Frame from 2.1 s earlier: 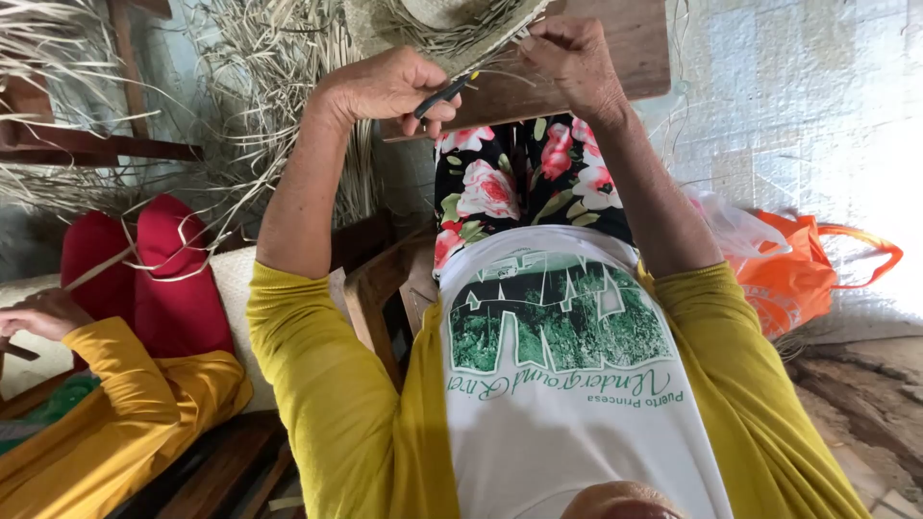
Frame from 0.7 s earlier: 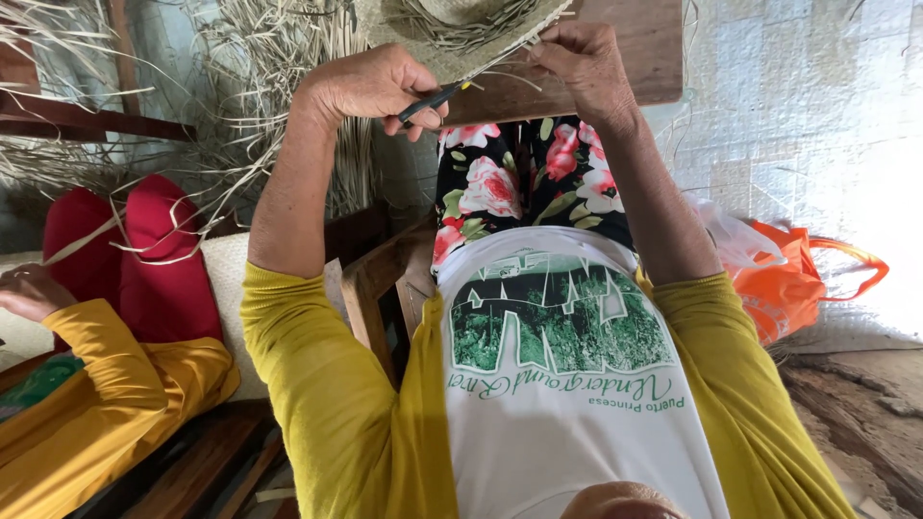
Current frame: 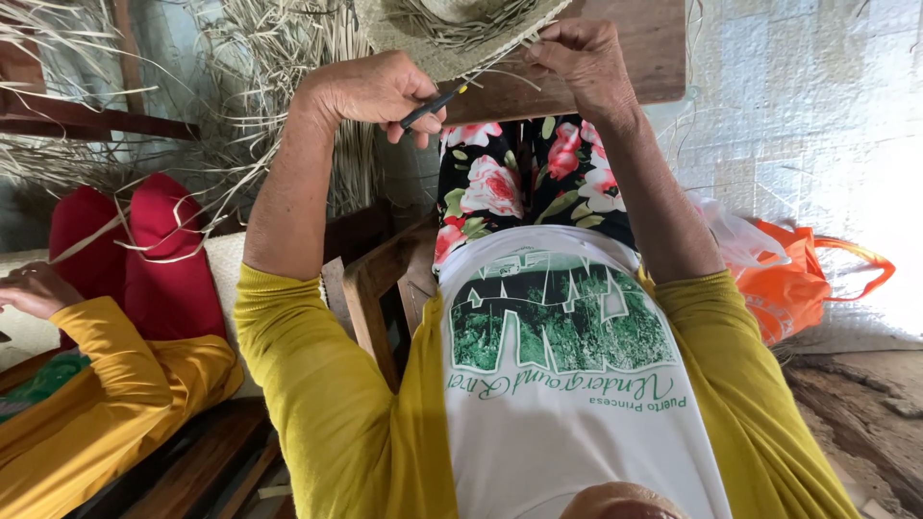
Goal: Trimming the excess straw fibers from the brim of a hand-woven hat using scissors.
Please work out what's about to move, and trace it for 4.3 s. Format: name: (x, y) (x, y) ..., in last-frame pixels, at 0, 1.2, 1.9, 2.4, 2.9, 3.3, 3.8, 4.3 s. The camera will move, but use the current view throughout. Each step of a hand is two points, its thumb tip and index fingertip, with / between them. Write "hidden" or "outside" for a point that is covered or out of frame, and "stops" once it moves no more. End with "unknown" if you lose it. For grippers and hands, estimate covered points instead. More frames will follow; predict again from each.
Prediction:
black-handled scissors: (451, 94) (448, 88) (448, 89) (449, 88) (446, 87) (434, 101) (451, 80) (457, 64)
left hand: (438, 127)/(435, 132) (435, 122)/(427, 127) (433, 123)/(431, 127) (436, 119)/(422, 128) (433, 119)/(423, 128) (419, 140)/(428, 131) (437, 116)/(440, 112) (442, 98)/(432, 99)

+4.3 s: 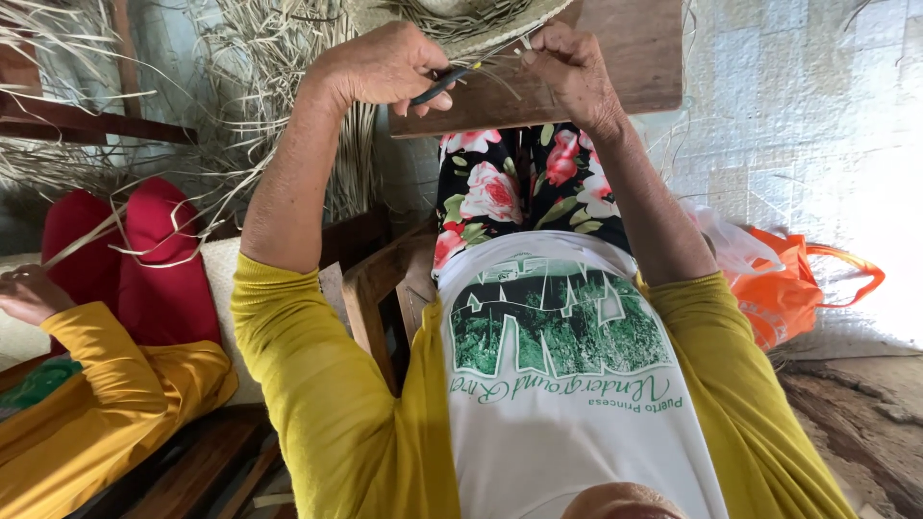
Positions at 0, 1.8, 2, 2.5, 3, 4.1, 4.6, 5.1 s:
woven straw hat: (461, 17) (471, 46) (475, 42) (466, 18) (475, 18) (473, 29) (478, 23) (475, 18)
black-handled scissors: (463, 72) (435, 96) (469, 108) (482, 28) (504, 32) (516, 37) (510, 96) (501, 97)
left hand: (448, 105)/(438, 106) (442, 125)/(429, 102) (454, 104)/(452, 93) (504, 57)/(490, 31) (525, 57)/(511, 30) (537, 59)/(524, 33) (502, 134)/(498, 138) (493, 135)/(487, 137)
right hand: (521, 53)/(523, 68) (602, 7)/outside (563, 60)/(558, 84) (567, 31)/(555, 47) (567, 41)/(578, 62) (564, 44)/(556, 58) (572, 36)/(575, 67) (565, 37)/(565, 66)

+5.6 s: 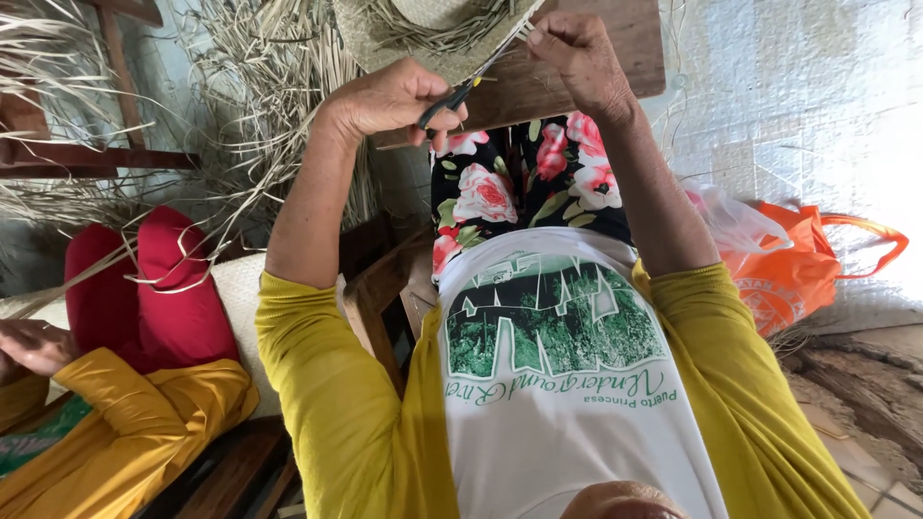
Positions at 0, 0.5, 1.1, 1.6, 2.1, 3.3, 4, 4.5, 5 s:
woven straw hat: (436, 23) (433, 21) (431, 25) (430, 25) (428, 24) (446, 38) (449, 24) stops
black-handled scissors: (467, 88) (460, 89) (459, 87) (463, 88) (465, 83) (462, 109) (454, 42) (473, 52) (480, 48)
left hand: (462, 123)/(463, 126) (446, 125)/(454, 128) (446, 120)/(455, 125) (452, 124)/(455, 131) (455, 121)/(461, 125) (429, 108)/(436, 95) (480, 64)/(464, 53) (498, 75)/(480, 57) (500, 77)/(484, 57)
right hand: (527, 32)/(533, 59) (525, 33)/(529, 60) (518, 35)/(531, 62) (520, 29)/(532, 58) (515, 31)/(527, 61) (573, 5)/(571, 27) (536, 55)/(558, 62) (523, 28)/(532, 50) (528, 53)/(529, 62)

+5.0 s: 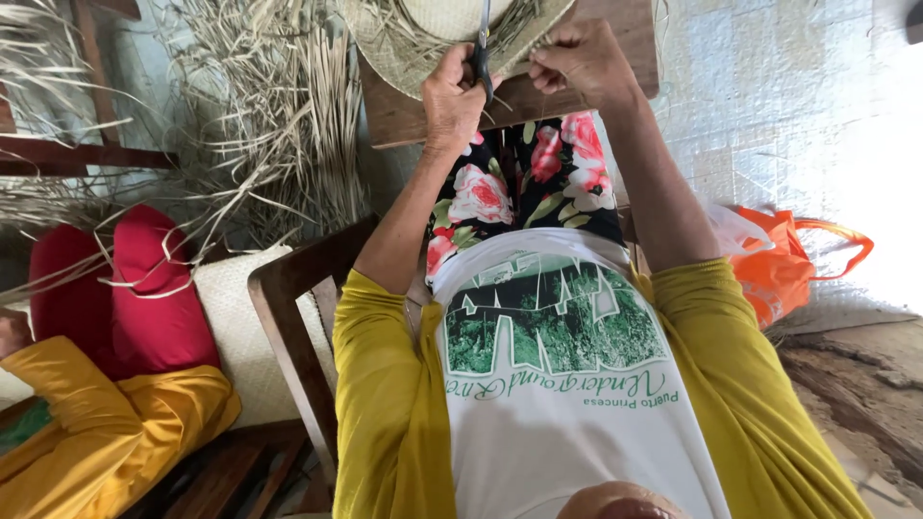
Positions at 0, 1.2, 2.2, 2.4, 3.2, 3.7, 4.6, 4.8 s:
black-handled scissors: (483, 49) (490, 106) (490, 93) (488, 96) (488, 86) (492, 78) (462, 48) (481, 55)
left hand: (503, 78)/(488, 58) (489, 140)/(483, 145) (486, 128)/(466, 145) (482, 129)/(463, 144) (482, 113)/(467, 122) (482, 113)/(470, 121) (468, 80)/(462, 66) (466, 74)/(468, 50)

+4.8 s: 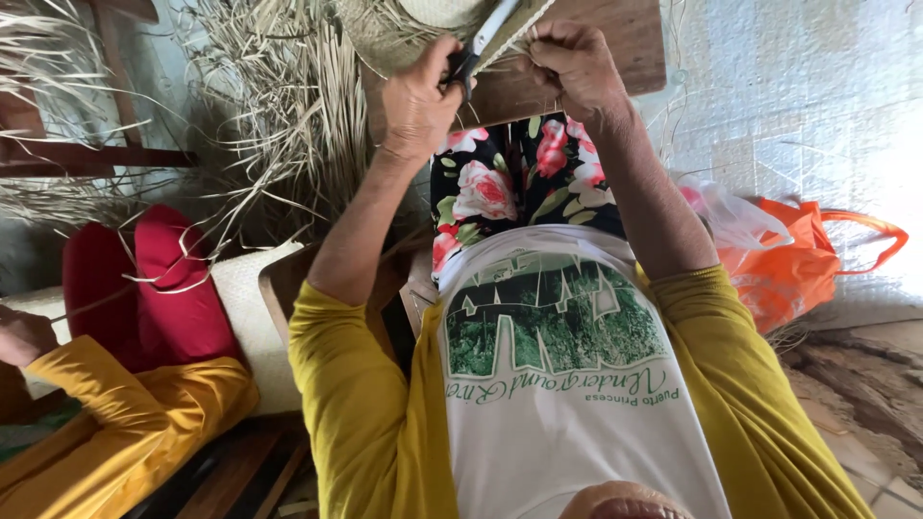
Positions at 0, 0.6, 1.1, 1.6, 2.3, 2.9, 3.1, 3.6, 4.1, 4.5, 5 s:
woven straw hat: (441, 20) (448, 22) (438, 28) (437, 26) (439, 21) (459, 29) (450, 28) (464, 16) (424, 35) (425, 38) (425, 57)
black-handled scissors: (473, 52) (492, 52) (458, 98) (458, 108) (463, 80) (454, 131) (463, 143) (463, 92) (450, 63) stops
left hand: (459, 72)/(459, 47) (477, 72)/(477, 47) (458, 142)/(442, 143) (437, 135)/(441, 150) (448, 114)/(448, 117) (447, 159)/(445, 158) (448, 177)/(457, 146) (433, 92)/(435, 73) (471, 92)/(452, 74) (469, 97)/(452, 77) (471, 93)/(455, 68)
right hand: (526, 45)/(526, 52) (513, 34)/(556, 67) (524, 34)/(521, 57) (525, 35)/(521, 58) (525, 37)/(525, 59) (540, 71)/(551, 91) (486, 14)/(513, 14) (570, 17)/(566, 34) (539, 31)/(535, 38) (501, 26)/(519, 31) (517, 55)/(508, 28)

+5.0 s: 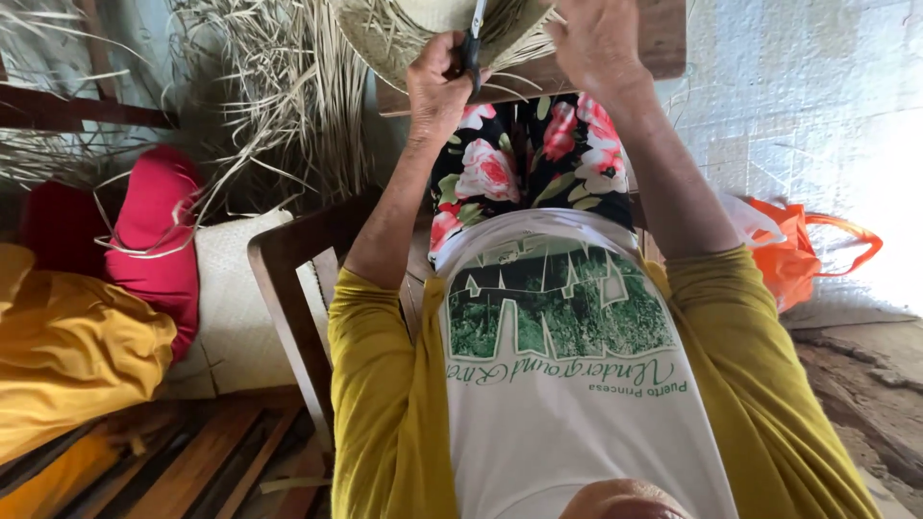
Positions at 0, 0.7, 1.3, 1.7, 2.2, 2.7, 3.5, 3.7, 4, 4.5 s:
woven straw hat: (444, 26) (434, 18) (422, 6) outside outside (437, 9) (437, 9) (438, 9) (433, 11) (429, 2)
black-handled scissors: (473, 40) (468, 23) (453, 23) (447, 26) (457, 38) (460, 47) (474, 109) (473, 110) (473, 94) (459, 72)
left hand: (489, 69)/(475, 41) (484, 53)/(470, 27) (476, 39)/(459, 16) (465, 57)/(450, 31) (472, 70)/(456, 44) (466, 78)/(457, 46) (469, 160)/(473, 126) (467, 149)/(471, 137) (470, 136)/(465, 135) (451, 109)/(456, 111)
right hand: (540, 33)/(533, 2) (506, 26)/(502, 39) (566, 75)/(561, 85) outside/(584, 23) (541, 29)/(540, 29) (527, 23)/(532, 41) (535, 33)/(534, 42) (533, 37)/(534, 42) (528, 35)/(529, 43) (518, 27)/(520, 39)

